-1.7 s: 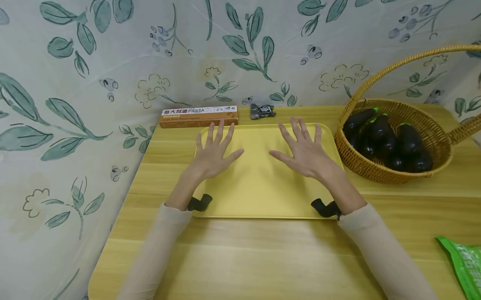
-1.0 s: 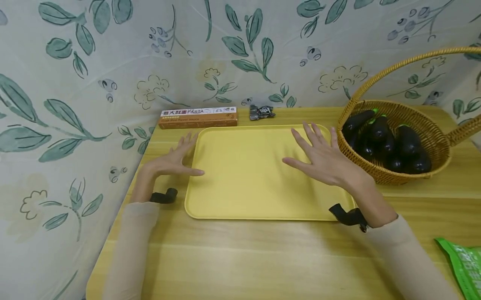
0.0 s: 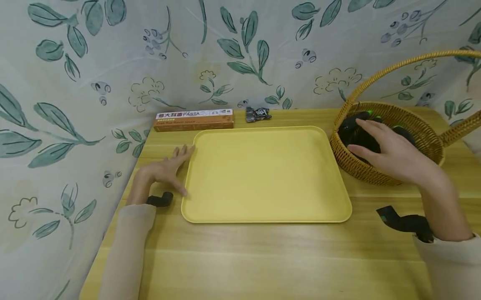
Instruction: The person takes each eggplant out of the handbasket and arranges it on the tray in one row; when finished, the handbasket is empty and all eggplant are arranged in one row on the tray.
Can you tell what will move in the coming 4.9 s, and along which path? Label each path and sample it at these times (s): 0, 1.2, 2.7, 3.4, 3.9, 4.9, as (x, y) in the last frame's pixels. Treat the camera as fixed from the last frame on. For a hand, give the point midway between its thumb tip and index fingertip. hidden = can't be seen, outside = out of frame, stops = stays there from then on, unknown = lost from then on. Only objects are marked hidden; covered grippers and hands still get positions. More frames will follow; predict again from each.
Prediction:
dark purple eggplant: hidden (373, 124) (326, 155) (225, 148) (209, 151) (206, 154)
right hand: (358, 131) (382, 122) (343, 155) (231, 148) (213, 150) (211, 154)

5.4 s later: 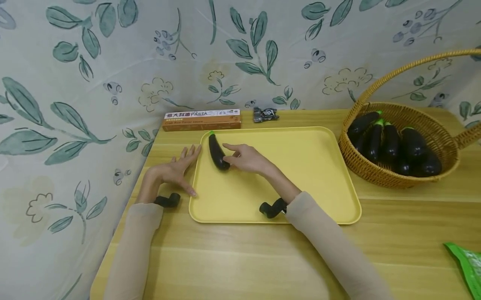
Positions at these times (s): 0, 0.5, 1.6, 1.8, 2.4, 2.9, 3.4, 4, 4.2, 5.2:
dark purple eggplant: (413, 142) (413, 142) (413, 142) (413, 142) (410, 136) (419, 124) (425, 132) (338, 138) (286, 143) (230, 152)
right hand: (227, 150) (288, 133) (432, 126) (431, 127) (424, 131) (437, 122) (450, 130) (355, 137) (296, 142) (235, 151)

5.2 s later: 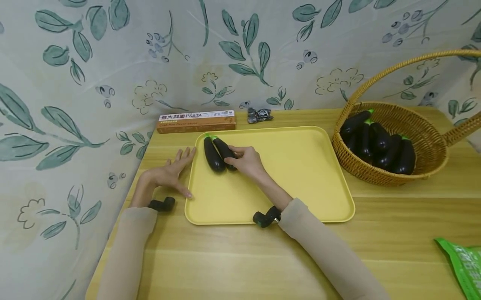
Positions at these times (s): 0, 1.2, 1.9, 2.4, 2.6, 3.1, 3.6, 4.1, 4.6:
right hand: (230, 152) (226, 154) (251, 144) (325, 127) (355, 126) (400, 123) (391, 125) (389, 127) (390, 129)

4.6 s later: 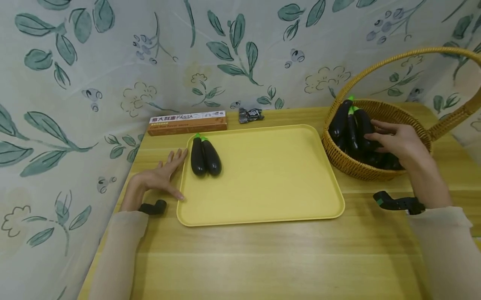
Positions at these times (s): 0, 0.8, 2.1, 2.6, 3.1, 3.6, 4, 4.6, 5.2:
dark purple eggplant: (365, 128) (374, 150) (234, 156) (223, 155) stops
right hand: (377, 125) (388, 146) (239, 155) (228, 154) (225, 152) (225, 152) (237, 148) (296, 135) (352, 122)

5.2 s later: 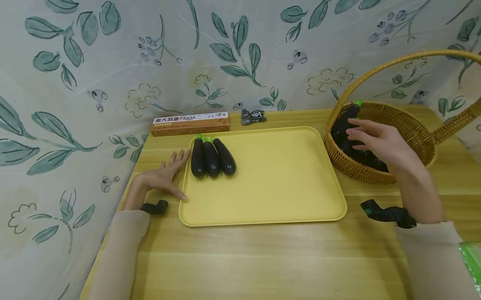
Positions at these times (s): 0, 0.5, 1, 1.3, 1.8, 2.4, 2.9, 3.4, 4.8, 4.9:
dark purple eggplant: (344, 120) (344, 120) (345, 119) (345, 119) (342, 118) (343, 120) (355, 138) (342, 159) (238, 156) (237, 156)
right hand: (355, 123) (361, 118) (355, 115) (353, 115) (351, 115) (352, 118) (365, 135) (352, 154) (242, 155) (242, 156)

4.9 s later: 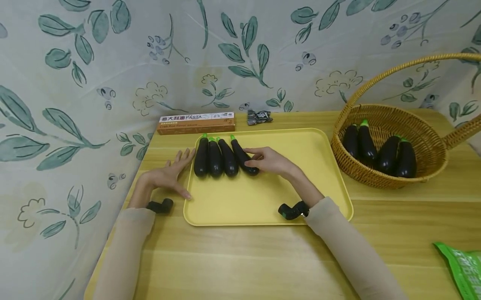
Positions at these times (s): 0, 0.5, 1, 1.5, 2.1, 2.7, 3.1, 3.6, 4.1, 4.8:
right hand: (247, 157) (248, 159) (248, 158) (252, 157) (291, 150) (363, 136) (379, 129) (371, 134) (373, 132) (384, 133)

